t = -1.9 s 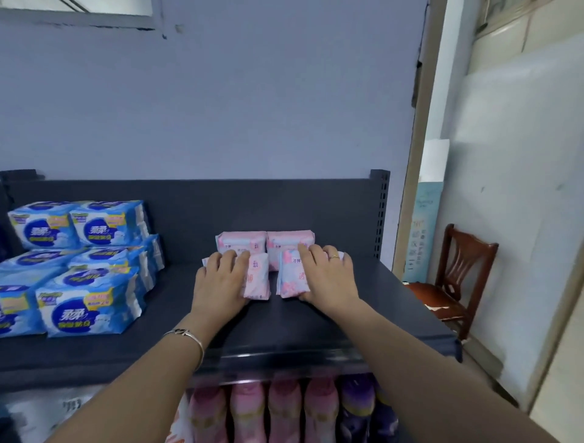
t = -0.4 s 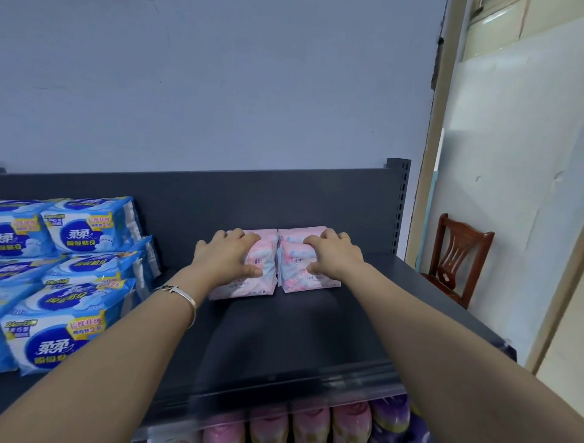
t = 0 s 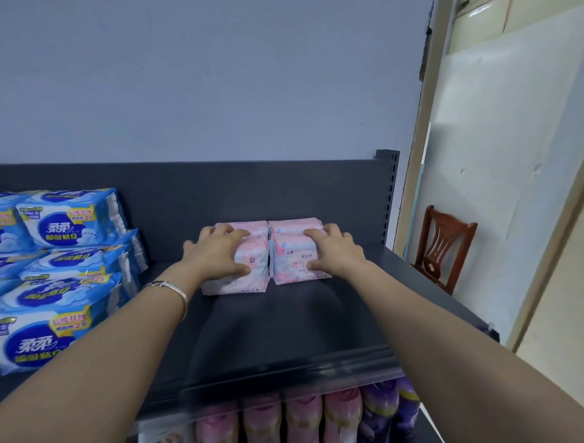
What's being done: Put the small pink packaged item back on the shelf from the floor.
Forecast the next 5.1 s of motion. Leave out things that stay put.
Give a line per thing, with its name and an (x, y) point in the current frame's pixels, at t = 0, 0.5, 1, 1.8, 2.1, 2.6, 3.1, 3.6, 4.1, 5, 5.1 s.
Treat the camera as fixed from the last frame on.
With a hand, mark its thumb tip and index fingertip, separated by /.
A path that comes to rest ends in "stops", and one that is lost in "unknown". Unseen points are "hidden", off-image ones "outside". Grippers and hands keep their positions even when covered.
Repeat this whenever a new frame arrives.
pink sanitary pad pack: (300, 258) (302, 259) (297, 256) (296, 246) stops
left hand: (250, 266)/(249, 230) (253, 261)/(249, 233) (265, 273)/(270, 260) outside outside outside outside outside outside outside outside
right hand: (309, 263)/(307, 230) (326, 256)/(311, 234) (310, 265)/(306, 244) outside outside outside outside outside outside outside outside

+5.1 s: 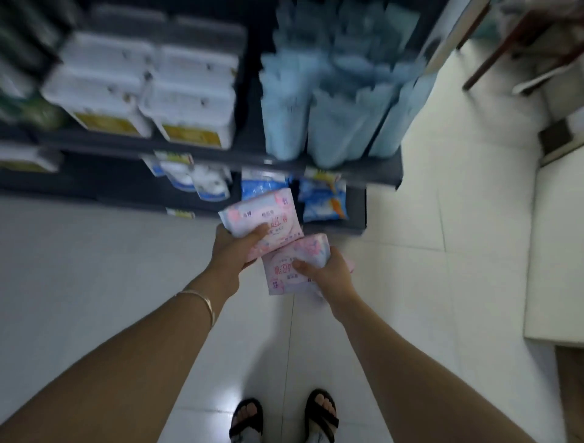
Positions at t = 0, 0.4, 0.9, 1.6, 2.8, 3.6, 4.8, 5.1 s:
pink sanitary pad pack: (262, 222) outside hidden hidden hidden hidden hidden hidden
pink sanitary pad pack: (297, 264) (347, 85) hidden hidden hidden hidden hidden hidden
left hand: (269, 225)/(261, 214) outside unknown
right hand: (287, 262)/(308, 251) (332, 81)/(379, 81) unknown

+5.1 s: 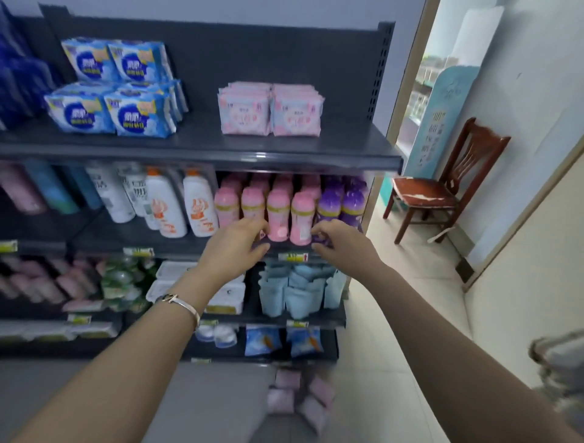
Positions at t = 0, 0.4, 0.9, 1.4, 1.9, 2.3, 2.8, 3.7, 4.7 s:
pink sanitary pad pack: (280, 400) (280, 400) (280, 400) (280, 400) (280, 400) (281, 403) (284, 415) (266, 264) (226, 96)
pink sanitary pad pack: (313, 413) (313, 413) (313, 413) (313, 413) (313, 413) (309, 409) (309, 416) (309, 264) (303, 104)
left hand: (270, 240)/(268, 228) (268, 302)/(273, 286) (294, 343)/(299, 329) (310, 394)/(312, 387) (293, 432)/(296, 416) (281, 417)/(283, 395) (289, 428)/(286, 398) (283, 286)/(267, 245) (248, 116)/(229, 70)
right hand: (313, 241)/(310, 229) (318, 305)/(316, 291) (338, 351)/(334, 341) (345, 392)/(340, 385) (315, 431)/(316, 416) (307, 424)/(315, 406) (307, 431)/(316, 406) (297, 282)/(328, 256) (297, 146)/(312, 88)

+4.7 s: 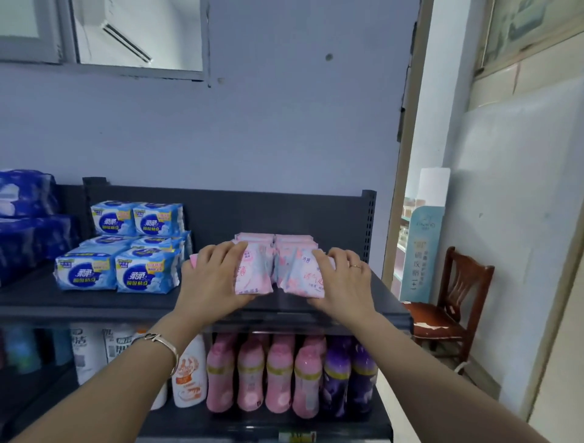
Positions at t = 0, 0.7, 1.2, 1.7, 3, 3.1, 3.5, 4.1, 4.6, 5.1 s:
pink sanitary pad pack: (237, 269) (248, 264) (237, 275) stops
pink sanitary pad pack: (310, 272) (302, 282) (291, 281) stops
left hand: (259, 294)/(243, 248) (262, 289)/(257, 245) (254, 278)/(255, 252) (243, 300)/(245, 278) outside outside outside outside outside outside
right hand: (306, 315)/(318, 259) (307, 276)/(308, 262) (306, 274)/(307, 271) (300, 270)/(304, 267) outside outside outside outside outside outside

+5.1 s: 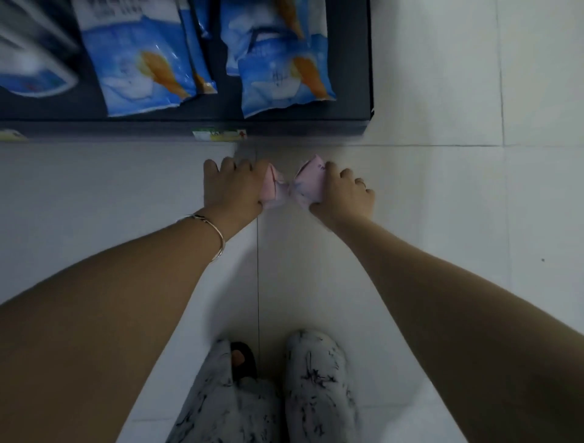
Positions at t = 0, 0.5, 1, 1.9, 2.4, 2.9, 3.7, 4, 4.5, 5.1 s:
pink sanitary pad pack: (313, 183) outside hidden hidden hidden hidden hidden hidden hidden hidden

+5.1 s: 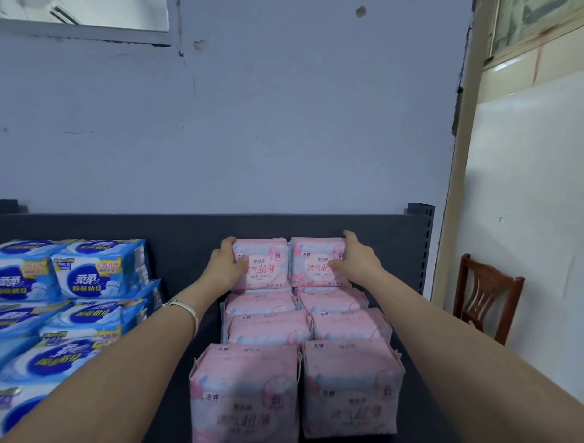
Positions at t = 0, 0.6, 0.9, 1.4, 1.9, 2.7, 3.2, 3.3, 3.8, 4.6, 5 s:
pink sanitary pad pack: (245, 395) (245, 395) (245, 395) (245, 395) (245, 395) (266, 394) stops
pink sanitary pad pack: (351, 388) (351, 388) (351, 388) (351, 388) (351, 388) (361, 392) (357, 389) (358, 389) (363, 394) stops
left hand: (245, 257)/(234, 238) (241, 288)/(200, 273) (253, 308)/(246, 313) (245, 299)/(218, 291) (241, 324)/(236, 323) (290, 383)/(262, 337) (296, 394)/(273, 334) (296, 393)/(272, 337) (295, 366)/(282, 328) outside outside
right hand: (331, 261)/(345, 230) (350, 294)/(358, 300) (341, 296)/(344, 306) (342, 295)/(344, 298) (343, 309)/(340, 313) (339, 392)/(338, 340) (334, 395)/(356, 329) (336, 393)/(357, 329) (340, 354)/(345, 318) (76, 397)/(94, 347) (38, 401)/(71, 354)

